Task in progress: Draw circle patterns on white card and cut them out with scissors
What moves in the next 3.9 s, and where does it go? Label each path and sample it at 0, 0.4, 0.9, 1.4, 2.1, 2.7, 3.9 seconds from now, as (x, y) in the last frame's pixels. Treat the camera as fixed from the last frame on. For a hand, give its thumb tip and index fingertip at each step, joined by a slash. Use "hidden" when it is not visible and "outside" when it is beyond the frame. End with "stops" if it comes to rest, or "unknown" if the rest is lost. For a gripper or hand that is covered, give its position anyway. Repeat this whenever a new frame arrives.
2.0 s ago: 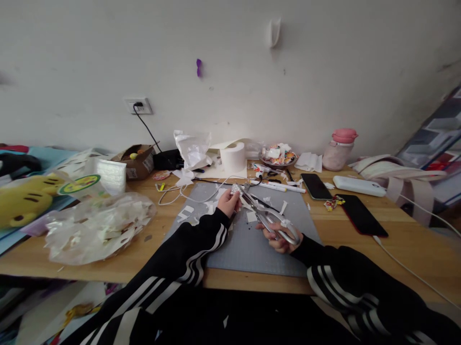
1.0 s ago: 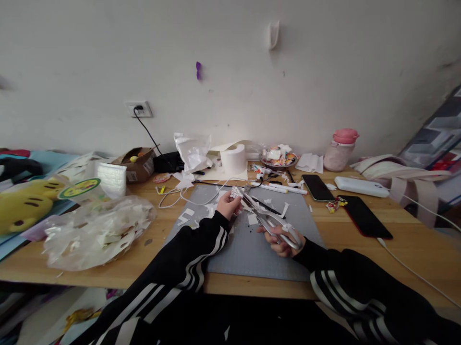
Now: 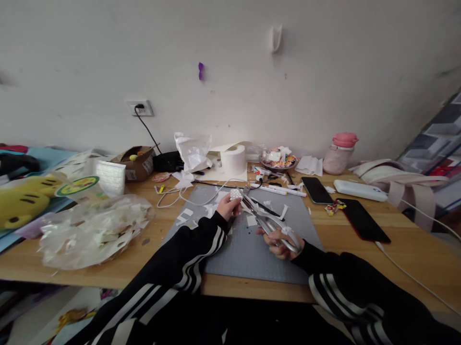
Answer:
right hand: (268, 237)/(263, 238) (268, 239)/(265, 237) (268, 240)/(267, 238) (269, 240)/(264, 237) (269, 240)/(263, 236) (271, 227)/(259, 234) (273, 224)/(259, 234)

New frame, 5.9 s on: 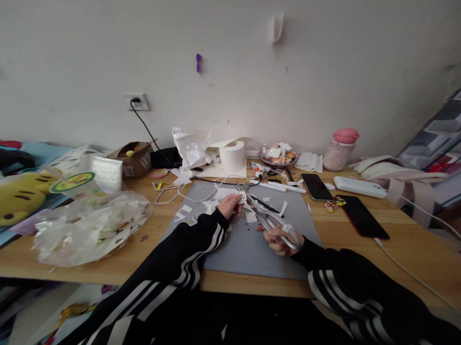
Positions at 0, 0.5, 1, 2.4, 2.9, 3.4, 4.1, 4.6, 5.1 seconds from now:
small patterned white card piece: (242, 196) (241, 197) (239, 196) (236, 193) (234, 193) stops
left hand: (243, 193)/(245, 199) (242, 193)/(244, 199) (240, 191)/(242, 197) (237, 189)/(238, 192) (233, 187)/(235, 190) stops

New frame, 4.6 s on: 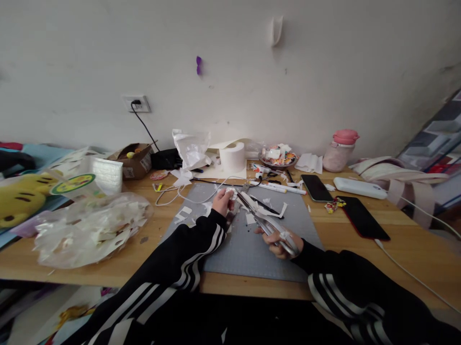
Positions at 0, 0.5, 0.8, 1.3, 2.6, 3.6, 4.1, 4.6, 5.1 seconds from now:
small patterned white card piece: (231, 193) (232, 193) (232, 193) (238, 195) (240, 197) (235, 191) (229, 187) (228, 189) (231, 191)
left hand: (232, 188)/(233, 189) (231, 187)/(233, 190) (232, 187)/(234, 191) (239, 192)/(240, 196) (239, 193)/(242, 198) (234, 189)/(237, 194) (231, 187)/(234, 189) (229, 186)/(235, 190) (233, 188)/(237, 193)
right hand: (265, 241)/(258, 233) (265, 241)/(258, 234) (265, 241)/(259, 234) (269, 241)/(258, 233) (269, 241)/(259, 233) (265, 233)/(259, 233) (273, 223)/(258, 234) (271, 223)/(259, 234) (268, 227)/(259, 234)

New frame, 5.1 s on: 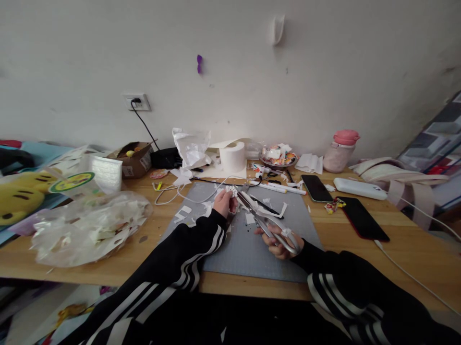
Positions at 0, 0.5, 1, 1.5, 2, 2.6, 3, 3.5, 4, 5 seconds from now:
right hand: (268, 227)/(259, 234) (267, 228)/(259, 233) (267, 228)/(259, 233) (267, 228)/(258, 233) (264, 240)/(258, 234) stops

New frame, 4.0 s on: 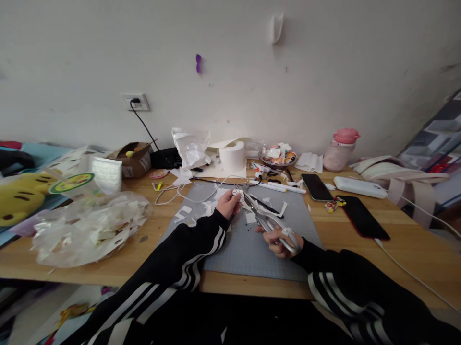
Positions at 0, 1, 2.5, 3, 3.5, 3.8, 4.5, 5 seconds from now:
left hand: (240, 191)/(242, 196) (237, 190)/(238, 193) (233, 186)/(234, 187) stops

